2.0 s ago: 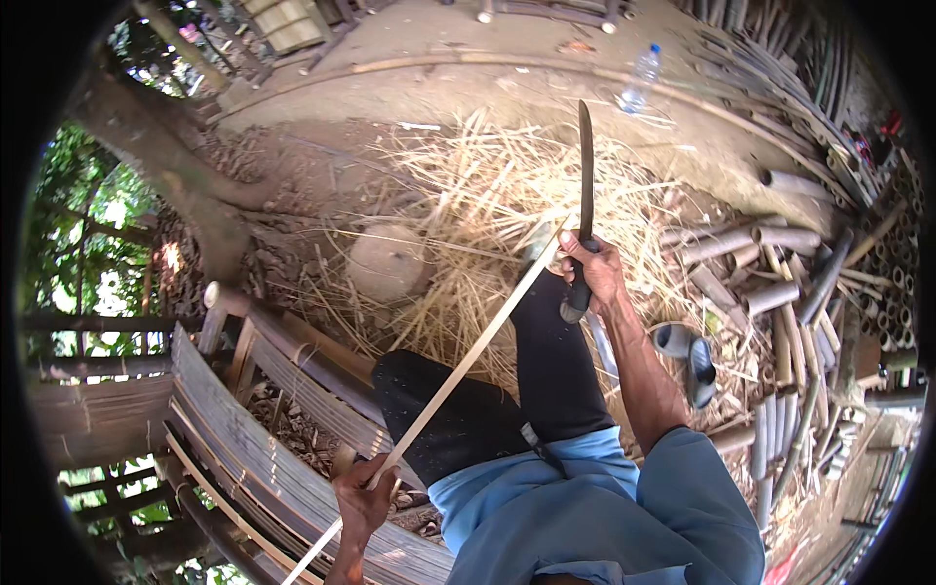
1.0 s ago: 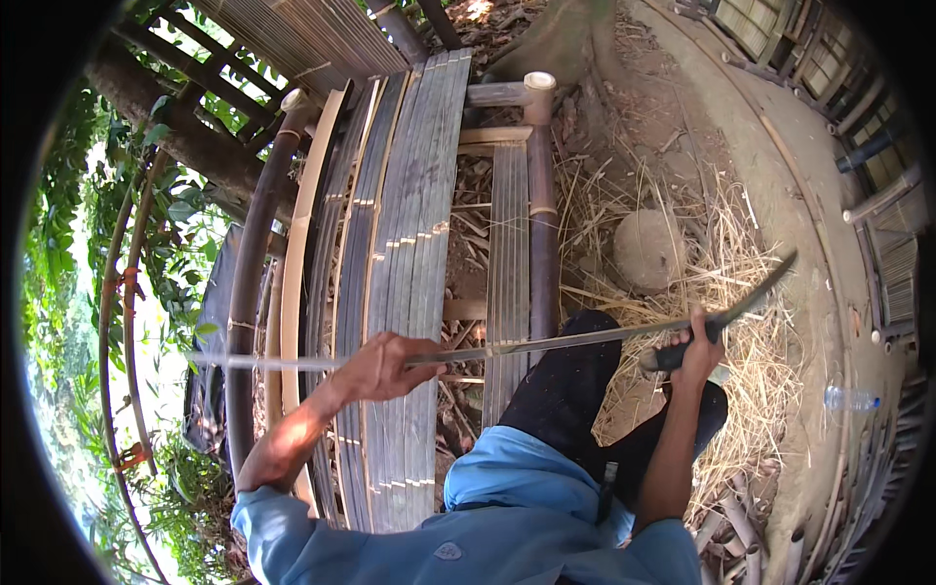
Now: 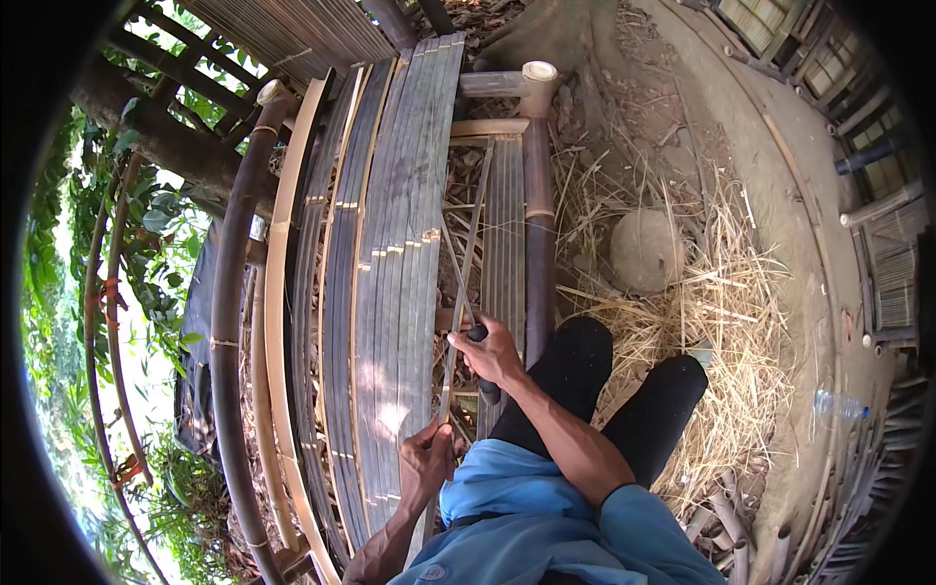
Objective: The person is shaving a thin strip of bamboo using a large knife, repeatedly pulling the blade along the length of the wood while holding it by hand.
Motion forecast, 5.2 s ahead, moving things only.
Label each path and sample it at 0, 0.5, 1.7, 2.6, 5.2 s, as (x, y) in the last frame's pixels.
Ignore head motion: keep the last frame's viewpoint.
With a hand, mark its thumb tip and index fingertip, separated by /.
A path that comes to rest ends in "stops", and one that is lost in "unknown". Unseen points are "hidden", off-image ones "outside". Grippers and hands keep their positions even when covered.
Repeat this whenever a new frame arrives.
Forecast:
large knife with black handle: (468, 307) (467, 299) (581, 296) (567, 294) (663, 342)
thin bamboo strip: (452, 358) (450, 354) (473, 323) (479, 320) hidden
left hand: (449, 426)/(456, 437) (449, 420)/(446, 412) (467, 341)/(471, 345) (477, 361)/(470, 356) unknown
right hand: (450, 334)/(458, 330) (451, 330)/(459, 323) (596, 329)/(601, 286) (576, 333)/(585, 300) (643, 377)/(663, 358)

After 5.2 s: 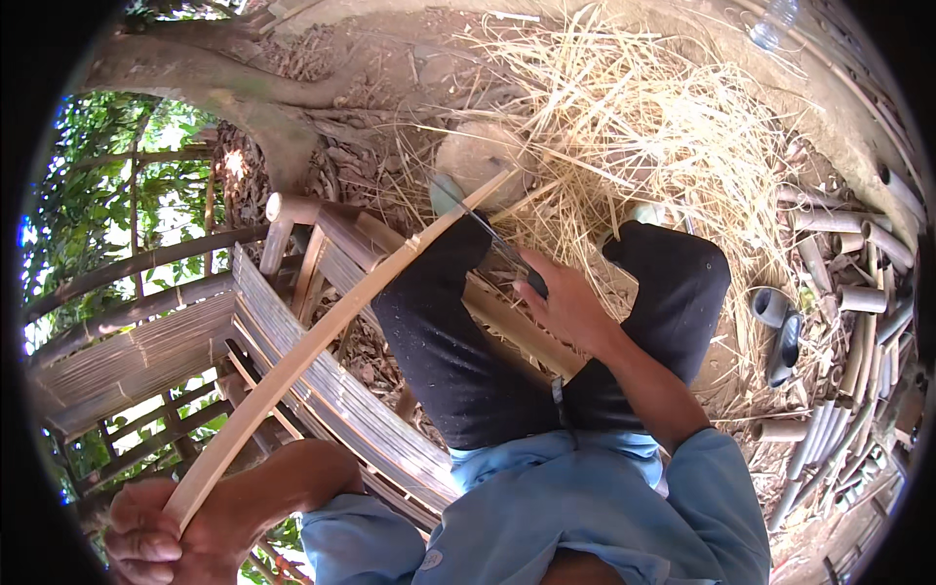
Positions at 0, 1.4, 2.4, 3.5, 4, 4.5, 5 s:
large knife with black handle: (500, 246) (491, 219) (465, 215) (497, 205) (524, 193) (487, 188) (470, 219)
long bamboo strip: (322, 336) (349, 240) (301, 301) (350, 284) (334, 273) (295, 271) (299, 279)
right hand: (520, 287)/(521, 251) (515, 262)/(513, 229) (482, 258)/(488, 229) (521, 252)/(525, 241) (550, 245)/(560, 232) (514, 243)/(526, 233) (495, 272)/(504, 255)

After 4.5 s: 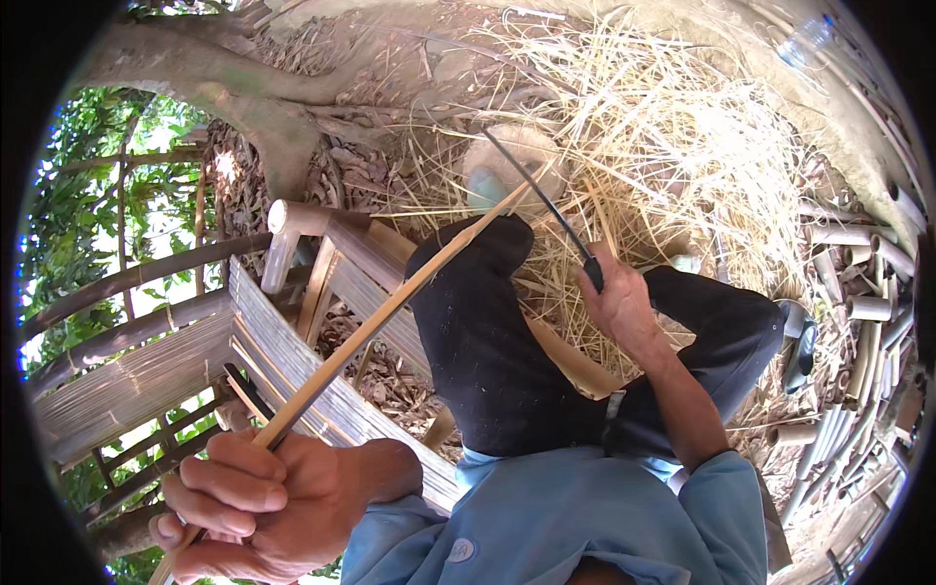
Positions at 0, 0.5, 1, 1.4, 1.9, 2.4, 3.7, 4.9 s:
large knife with black handle: (550, 206) (530, 242) (369, 309) (377, 292) (442, 283) (454, 251) (364, 337) (504, 234)
long bamboo strip: (358, 339) (369, 353) (382, 369) (392, 358) (413, 324) (421, 305) (410, 361) (434, 311)
left hand: (184, 571)/(185, 529) (205, 584)/(205, 537) outside/(239, 536) outside/(259, 549) outside/(252, 551) outside/(224, 555) outside/(304, 566) outside/(302, 567)
right hand: (580, 271)/(594, 259) (559, 302)/(569, 284) (483, 366)/(495, 344) (488, 365)/(491, 340) (510, 335)/(511, 317) (527, 287)/(535, 275) (507, 368)/(513, 346) (534, 301)/(549, 293)

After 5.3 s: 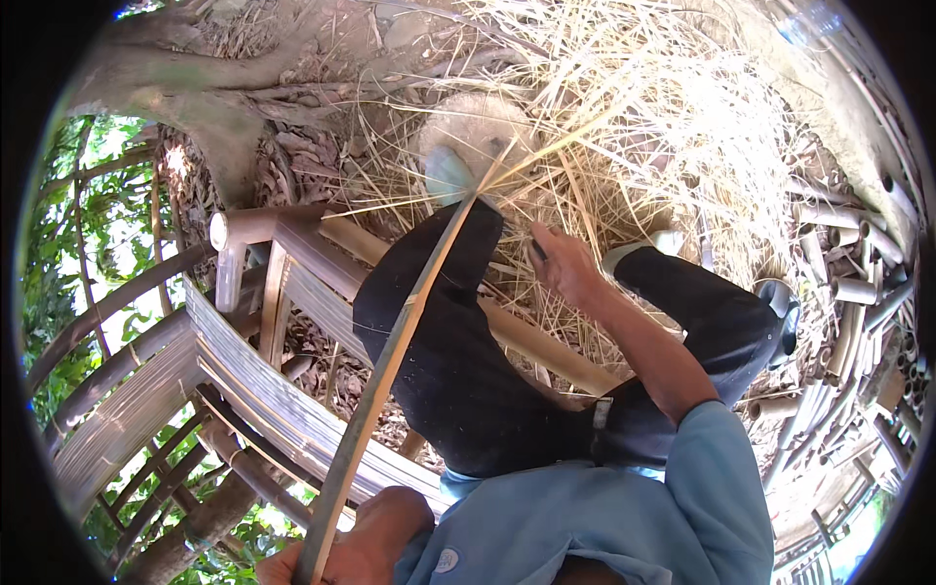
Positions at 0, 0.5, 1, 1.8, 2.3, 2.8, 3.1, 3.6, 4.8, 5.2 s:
large knife with black handle: (505, 216) (515, 212) (345, 351) (529, 202) (452, 276) (367, 371) (397, 277) (535, 192) (551, 107) (528, 279)
long bamboo strip: (390, 358) (359, 398) (360, 422) (388, 342) (362, 409) (375, 414) (383, 378) (396, 327) (383, 183) (496, 256)
left hand: outside outside outside outside outside outside outside outside (406, 290)/(405, 250) (494, 351)/(499, 319)
right hand: (536, 251)/(541, 240) (545, 258)/(550, 241) (480, 402)/(470, 384) (555, 234)/(560, 225) (509, 324)/(516, 307) (491, 387)/(496, 378) (505, 324)/(511, 310) (564, 235)/(562, 215) (616, 217)/(646, 231) (554, 341)/(613, 306)

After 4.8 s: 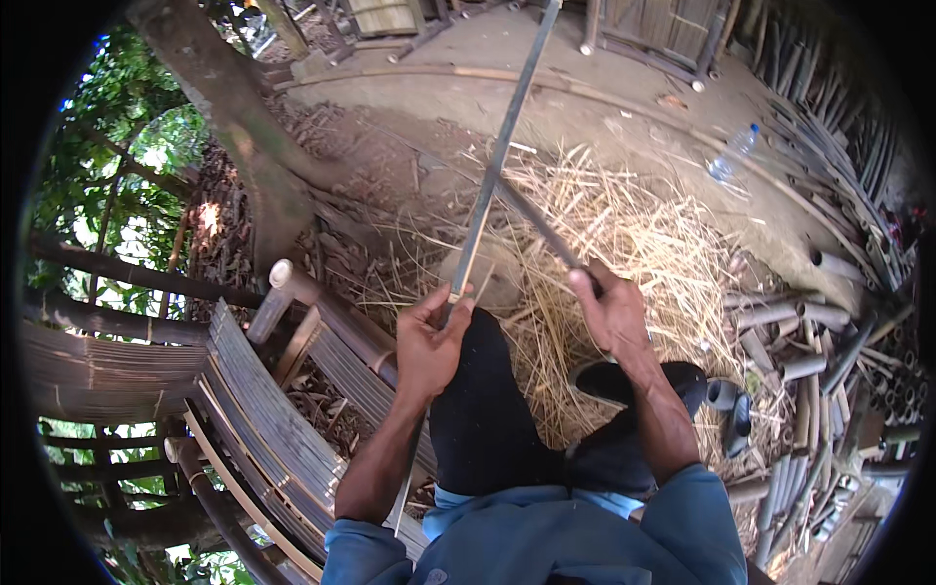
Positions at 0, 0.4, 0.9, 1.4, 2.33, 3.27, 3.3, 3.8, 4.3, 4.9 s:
large knife with black handle: (544, 231) (527, 314) (601, 224) (530, 339) (562, 294) (613, 243) (607, 250) (507, 386) (666, 267) (669, 288)
long bamboo strip: (471, 249) (512, 302) (526, 308) (526, 317) (533, 319) (538, 337) (534, 342) (518, 351) (571, 368) (580, 404)
left hand: (468, 303)/(470, 286) (504, 358)/(508, 343) (478, 434)/(476, 416) (500, 399)/(508, 385) (505, 409)/(507, 382) (484, 445)/(489, 427) (490, 435)/(495, 414) (504, 408)/(511, 385) (452, 520)/(458, 499) (469, 449)/(442, 465)
right hand: (570, 276)/(588, 296) (541, 340)/(573, 340) (618, 259)/(630, 260) (548, 363)/(575, 356) (582, 326)/(599, 336) (632, 276)/(639, 299) (623, 286)/(631, 309) (547, 393)/(574, 389) (668, 253)/(662, 267) (644, 295)/(637, 311)

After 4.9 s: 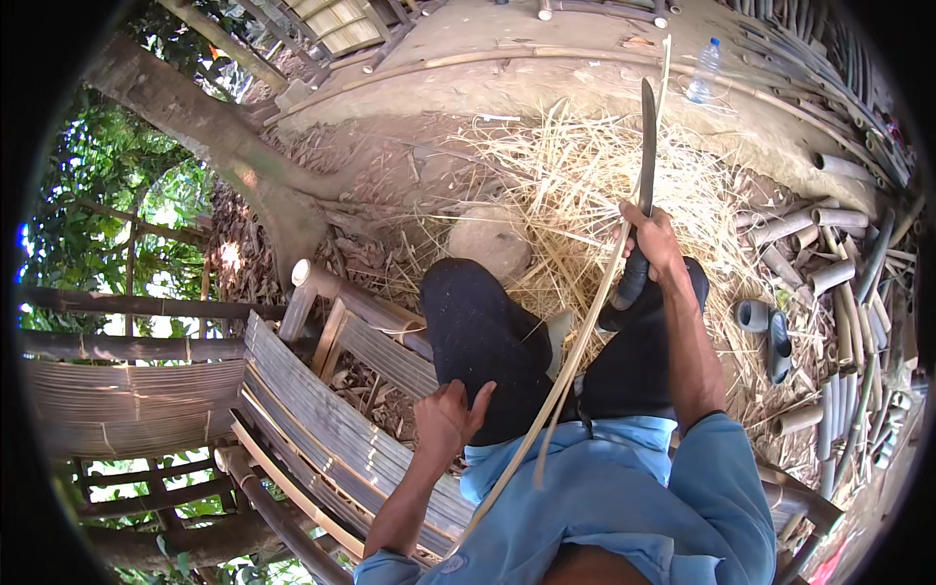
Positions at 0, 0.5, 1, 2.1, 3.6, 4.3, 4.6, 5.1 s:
large knife with black handle: (645, 190) (652, 194) (603, 174) (497, 280) (370, 355) (451, 277) (523, 275) (507, 267)
long bamboo strip: (588, 325) (589, 328) (457, 319) (346, 292) (404, 304) (401, 310) (402, 320) (377, 301)
left hand: (486, 387)/(462, 408) (500, 392)/(483, 405) (485, 510)/(485, 511) (116, 374)/(136, 340) (222, 431)/(242, 409) (185, 423)/(217, 404) (181, 435)/(207, 403) (190, 424)/(212, 401)
right hand: (622, 203)/(621, 221) (627, 207)/(625, 220) (570, 182)/(568, 187) (535, 315)/(526, 294) (479, 358)/(472, 337) (499, 307)/(500, 301) (543, 297)/(542, 289) (524, 294)/(527, 283)

